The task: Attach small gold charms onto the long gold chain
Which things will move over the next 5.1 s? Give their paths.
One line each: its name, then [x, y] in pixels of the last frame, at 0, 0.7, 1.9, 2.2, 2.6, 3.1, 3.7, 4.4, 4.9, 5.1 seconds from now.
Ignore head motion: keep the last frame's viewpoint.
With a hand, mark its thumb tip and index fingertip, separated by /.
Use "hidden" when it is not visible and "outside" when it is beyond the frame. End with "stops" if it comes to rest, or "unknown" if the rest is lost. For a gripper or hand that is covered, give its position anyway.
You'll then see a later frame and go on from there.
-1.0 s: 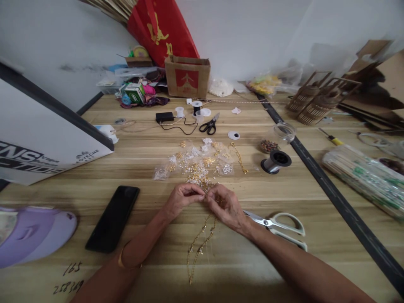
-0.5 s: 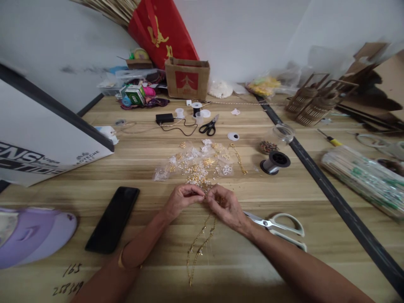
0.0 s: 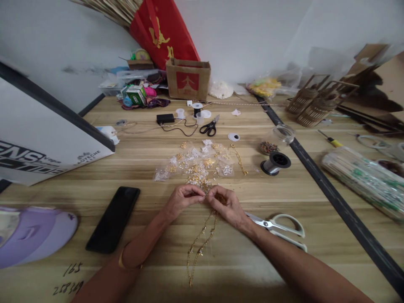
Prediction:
left hand: [205, 200]/[205, 198] [206, 201]/[205, 200] [205, 202]/[205, 200] [206, 203]/[205, 200] [205, 200]/[205, 200] [205, 201]/[203, 200] [204, 200]/[202, 199] [207, 200]/[205, 201] [208, 204]/[205, 205] [208, 206]/[206, 207]
right hand: [207, 198]/[210, 203] [208, 197]/[212, 202] [207, 199]/[212, 204] [206, 199]/[211, 204] [205, 200]/[209, 203] [205, 199]/[207, 201] [204, 202]/[207, 198] [229, 177]/[225, 186] [238, 171]/[233, 181] [236, 172]/[231, 182]

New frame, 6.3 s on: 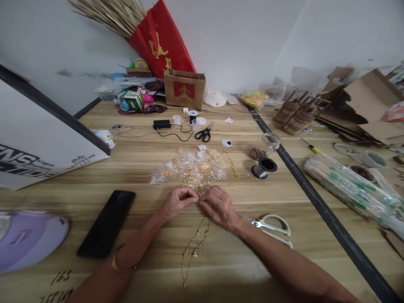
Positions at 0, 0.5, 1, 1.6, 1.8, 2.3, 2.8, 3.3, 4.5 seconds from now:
long gold chain with charms: [195, 246] [196, 245] [196, 247] [190, 262] [189, 262] [189, 263] [189, 262] [188, 262] [194, 249]
right hand: [201, 203]/[200, 203] [201, 204]/[198, 202] [198, 209]/[196, 205] [185, 249]/[192, 246] [185, 251]/[194, 247] [186, 252]/[195, 246] [187, 249]/[196, 245] [186, 250]/[196, 246] [197, 211]/[197, 202]

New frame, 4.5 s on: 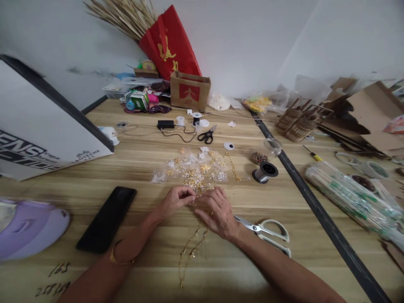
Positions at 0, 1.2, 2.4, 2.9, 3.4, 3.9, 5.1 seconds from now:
right hand: [198, 211]/[198, 202] [201, 203]/[200, 204] [207, 196]/[206, 199] [205, 202]/[204, 205] stops

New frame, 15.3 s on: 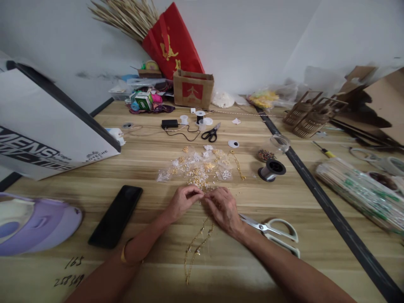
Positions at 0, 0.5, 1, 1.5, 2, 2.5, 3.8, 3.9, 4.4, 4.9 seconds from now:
left hand: [204, 196]/[203, 198] [203, 195]/[203, 198] [196, 187]/[196, 188] [197, 195]/[197, 199] [200, 195]/[200, 197] [200, 194]/[199, 196] [195, 188]/[196, 188] [195, 188]/[195, 188] [194, 186]/[194, 186] [185, 176]/[184, 176]
right hand: [207, 199]/[205, 200] [208, 198]/[206, 200] [212, 195]/[211, 197] [213, 194]/[212, 197] [212, 194]/[212, 198] [212, 195]/[211, 198] [211, 196]/[211, 199] [212, 196]/[210, 199] [203, 211]/[200, 212] [202, 212]/[201, 214]

